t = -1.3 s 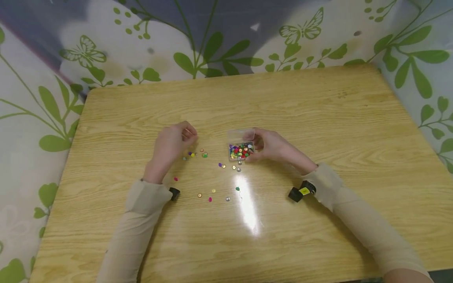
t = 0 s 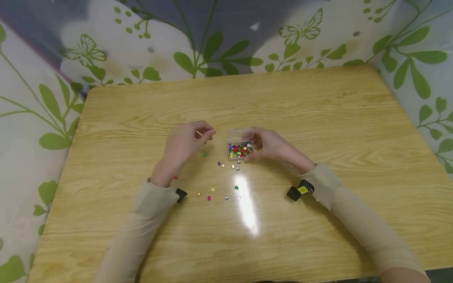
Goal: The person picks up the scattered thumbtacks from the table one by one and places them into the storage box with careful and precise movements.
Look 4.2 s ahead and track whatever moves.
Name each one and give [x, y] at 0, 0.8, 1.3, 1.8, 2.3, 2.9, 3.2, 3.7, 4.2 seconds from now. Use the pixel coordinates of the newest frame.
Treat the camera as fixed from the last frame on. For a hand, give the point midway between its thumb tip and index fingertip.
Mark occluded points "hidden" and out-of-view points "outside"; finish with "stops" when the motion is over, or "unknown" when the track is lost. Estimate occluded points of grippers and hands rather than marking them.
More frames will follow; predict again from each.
gold thumbtack: [172, 156] [171, 155] [170, 147] [200, 140] [235, 144] hidden hidden hidden hidden
left hand: [215, 134] [174, 154] [172, 146] [201, 141] [234, 146] [231, 142] [198, 139] [169, 162] [169, 163]

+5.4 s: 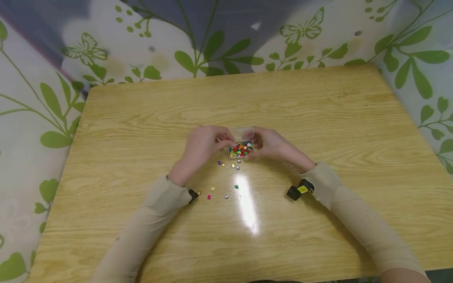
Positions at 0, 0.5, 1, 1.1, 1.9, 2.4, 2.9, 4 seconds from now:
blue-purple thumbtack: [189, 151] [189, 151] [189, 151] [189, 150] [208, 142] [241, 145] hidden hidden
left hand: [234, 144] [220, 136] [192, 149] [192, 151] [209, 144] [239, 146] [218, 133] [205, 140]

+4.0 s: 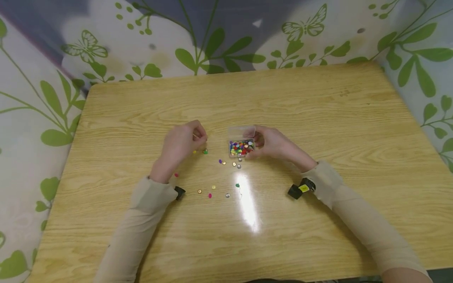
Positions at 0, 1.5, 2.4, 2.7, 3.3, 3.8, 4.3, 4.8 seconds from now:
purple thumbtack with metallic underside: [207, 150] [207, 150] [207, 147] [213, 140] [244, 143] [244, 148] stops
green thumbtack: [205, 153] [205, 153] [205, 153] [205, 153] [205, 153] [205, 153] [206, 153] [214, 145]
left hand: [206, 138] [206, 146] [209, 144] [213, 140] [243, 145] [220, 137] [207, 153] [215, 146]

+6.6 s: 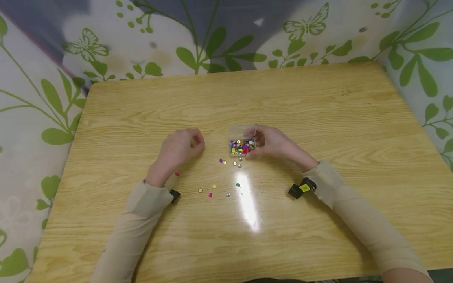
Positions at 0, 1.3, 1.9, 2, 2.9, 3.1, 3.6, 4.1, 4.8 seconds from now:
gold thumbtack: [196, 149] [196, 149] [196, 146] [196, 143] [235, 142] hidden hidden hidden hidden
yellow thumbtack: [195, 151] [195, 151] hidden hidden hidden hidden [194, 150] [202, 142] [237, 142]
left hand: [202, 146] [202, 138] [198, 144] [198, 142] [234, 141] [225, 137] [196, 148] [202, 144] [235, 143]

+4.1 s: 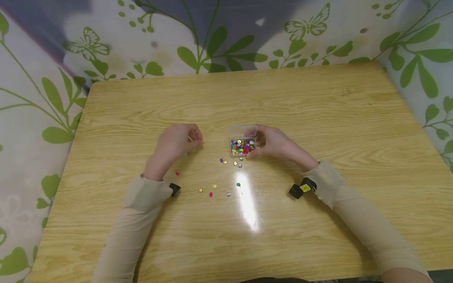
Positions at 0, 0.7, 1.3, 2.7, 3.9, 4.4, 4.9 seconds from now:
yellow thumbtack: [202, 141] [237, 142] hidden hidden hidden hidden hidden
pale blue thumbtack: [186, 154] [186, 154] [186, 154] [236, 144] hidden hidden hidden
red thumbtack: [177, 173] [177, 173] [177, 173] hidden [178, 173] [184, 166] [213, 152]
left hand: [203, 143] [236, 143] [188, 144] [235, 145] [182, 172] [184, 165] [213, 153]

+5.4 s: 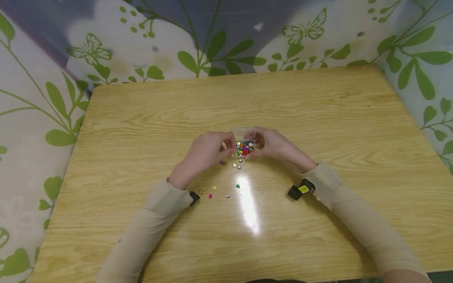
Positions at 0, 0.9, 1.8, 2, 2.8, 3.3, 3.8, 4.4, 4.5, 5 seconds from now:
gold thumbtack with dark rim: [200, 192] [203, 189] [207, 163] [216, 157] [239, 142] hidden hidden hidden hidden hidden
pink thumbtack: [210, 196] [210, 196] [210, 196] [210, 196] [210, 196] [210, 196] [211, 195] [211, 173] [211, 170] [229, 154]
left hand: [235, 151] [206, 189] [208, 163] [216, 157] [239, 142] [222, 172] [212, 194] [212, 172] [213, 168] [229, 156]

